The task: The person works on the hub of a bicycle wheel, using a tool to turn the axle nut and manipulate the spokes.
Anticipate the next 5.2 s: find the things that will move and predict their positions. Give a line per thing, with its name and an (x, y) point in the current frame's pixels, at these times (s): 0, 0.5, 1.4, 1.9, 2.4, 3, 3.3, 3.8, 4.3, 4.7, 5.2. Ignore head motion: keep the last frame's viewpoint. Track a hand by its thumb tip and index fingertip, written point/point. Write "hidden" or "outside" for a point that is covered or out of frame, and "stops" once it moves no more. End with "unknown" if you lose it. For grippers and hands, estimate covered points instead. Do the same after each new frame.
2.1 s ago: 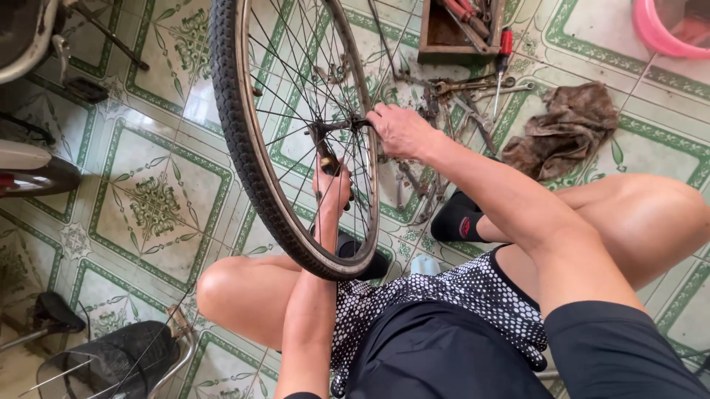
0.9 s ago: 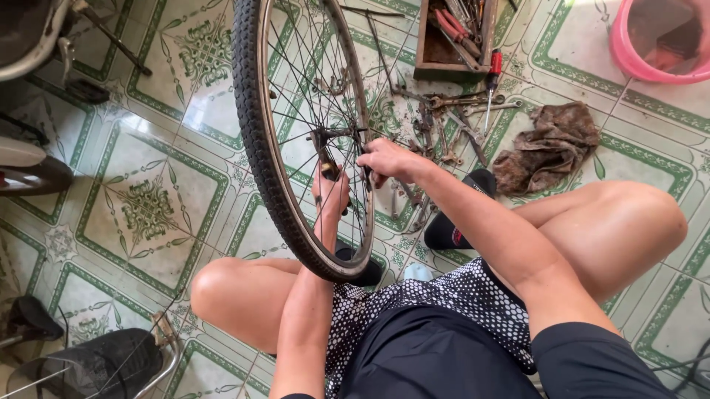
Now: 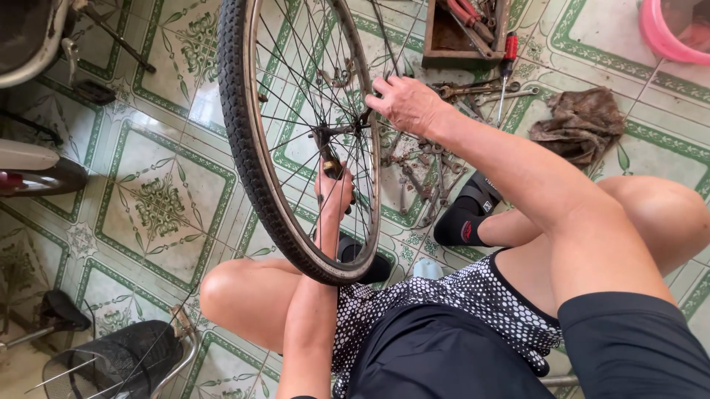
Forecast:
bicycle wheel with black tire: (308, 126) (309, 128) (314, 129) (314, 121) (305, 128) (362, 108) (350, 112) (343, 119) (334, 123) (325, 125) (327, 125)
locking pliers with brass-colored body: (331, 165) (332, 168) (332, 168) (333, 162) (331, 169) (342, 164) (348, 162) (356, 158) (348, 162) stops
dark metal wrench: (368, 110) (366, 105) (371, 113) (376, 134) (369, 147) (392, 129) (379, 129) (382, 141) (382, 157) (395, 137) (388, 122)
left hand: (349, 170)/(337, 156) (349, 172)/(335, 156) (348, 173)/(339, 160) (351, 167)/(340, 152) (348, 173)/(340, 162) (305, 133)/(317, 134) (323, 141)/(335, 147) (370, 161)/(359, 157) (363, 173)/(355, 167) stops
right hand: (389, 108)/(374, 99) (377, 100)/(367, 93) (378, 117)/(383, 113) (373, 142)/(384, 144) (366, 156)/(381, 158) (391, 135)/(394, 121) (376, 128)/(382, 127) (373, 141)/(379, 157) (377, 149)/(377, 165) (391, 146)/(392, 137) (395, 127)/(388, 114)

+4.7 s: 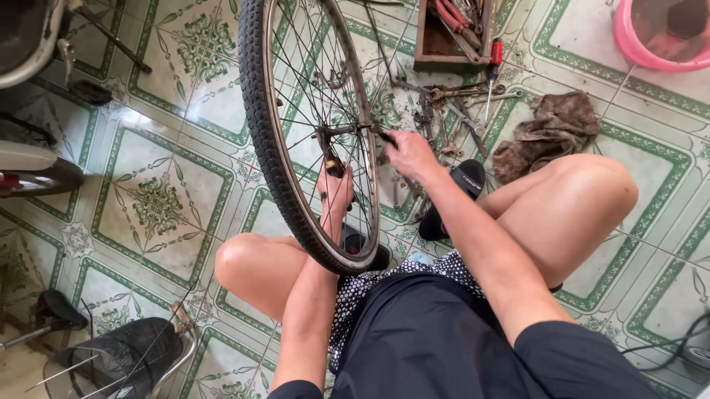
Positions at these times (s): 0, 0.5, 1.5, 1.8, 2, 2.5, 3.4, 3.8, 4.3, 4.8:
bicycle wheel with black tire: (316, 124) (317, 124) (315, 127) (317, 124) (314, 127) (322, 121) (326, 114) (333, 119) (322, 121) (318, 124)
locking pliers with brass-colored body: (332, 165) (335, 164) (333, 167) (335, 164) (333, 166) (337, 161) (340, 152) (345, 157) (337, 161) (336, 164)
dark metal wrench: (386, 136) (379, 122) (373, 135) (373, 135) (370, 129) (377, 159) (379, 145) (388, 161) (387, 124) (372, 118)
left hand: (351, 166)/(343, 160) (353, 169)/(342, 162) (351, 169)/(336, 157) (352, 166)/(334, 153) (351, 169)/(337, 157) (355, 162)/(342, 155) (342, 183)/(330, 174) (355, 161)/(343, 151) (353, 164)/(345, 157) (352, 166)/(345, 158)
right hand: (382, 145)/(383, 136) (386, 126)/(379, 114) (378, 136)/(375, 126) (371, 140)/(380, 141) (385, 140)/(382, 136) (368, 147)/(369, 158) (371, 132)/(371, 145) (382, 151)/(380, 159) (395, 132)/(393, 126) (387, 116)/(375, 107)

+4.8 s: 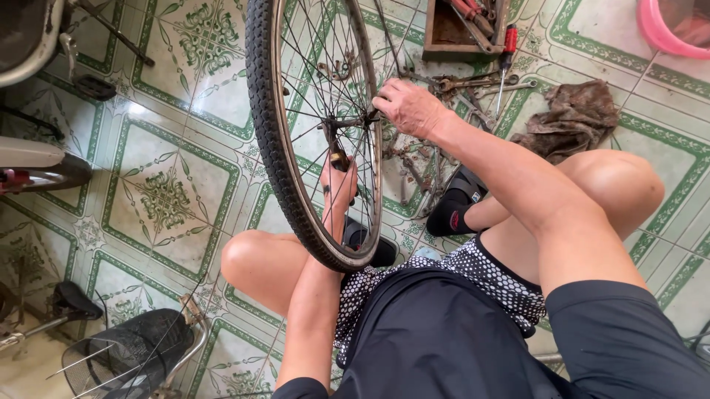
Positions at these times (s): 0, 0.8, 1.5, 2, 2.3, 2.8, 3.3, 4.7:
bicycle wheel with black tire: (319, 119) (316, 115) (334, 111) (337, 113) stops
dark metal wrench: (374, 112) (374, 120) (388, 147) stops
left hand: (354, 161)/(346, 153) (352, 158)/(344, 152) (357, 153)/(345, 145) (358, 157)/(343, 148) (359, 157)/(346, 148) (355, 153)/(348, 149) (352, 157)/(345, 151) (331, 163)/(340, 164)
right hand: (389, 110)/(377, 101) (373, 130)/(364, 124) (378, 137)/(380, 147) (380, 141)/(382, 146) (381, 141)/(378, 145) (369, 152)/(373, 157) (373, 154)/(374, 157) (376, 153)/(376, 155)

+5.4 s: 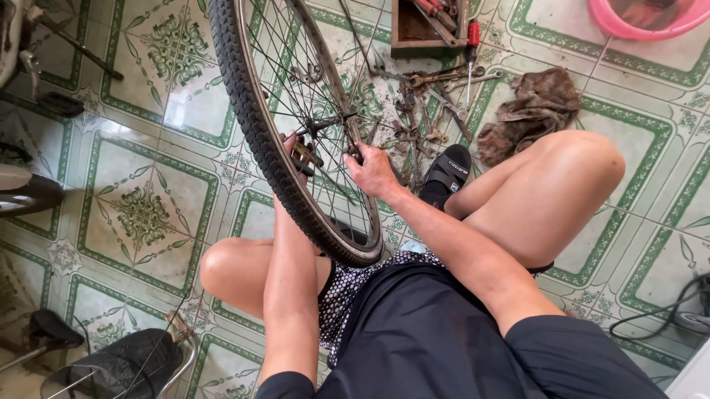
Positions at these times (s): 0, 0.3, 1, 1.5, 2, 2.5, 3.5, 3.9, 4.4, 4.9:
locking pliers with brass-colored body: (304, 155) (306, 151) (304, 149) (303, 148) (309, 150) (313, 166) (321, 166) (322, 166) (318, 155) (314, 157)
dark metal wrench: (354, 151) (356, 148) (355, 147) (355, 146) (358, 147) (356, 146) (354, 146) (354, 145) (353, 145) (366, 132)
left hand: (292, 136)/(283, 134) (295, 130)/(283, 128) (298, 131)/(282, 125) (300, 129)/(284, 123) (300, 131)/(290, 126) (321, 164)/(319, 163) (335, 165)/(331, 174) (335, 165)/(331, 175) (332, 156)/(327, 153) (333, 158)/(321, 150)
right hand: (347, 156)/(349, 157) (349, 153)/(349, 154) (347, 151)/(348, 152) (349, 152)/(349, 152) (350, 151)/(352, 153) (349, 152)/(349, 152) (347, 151)/(349, 151) (347, 150)/(347, 150) (346, 152)/(346, 151) (364, 139)/(365, 126)

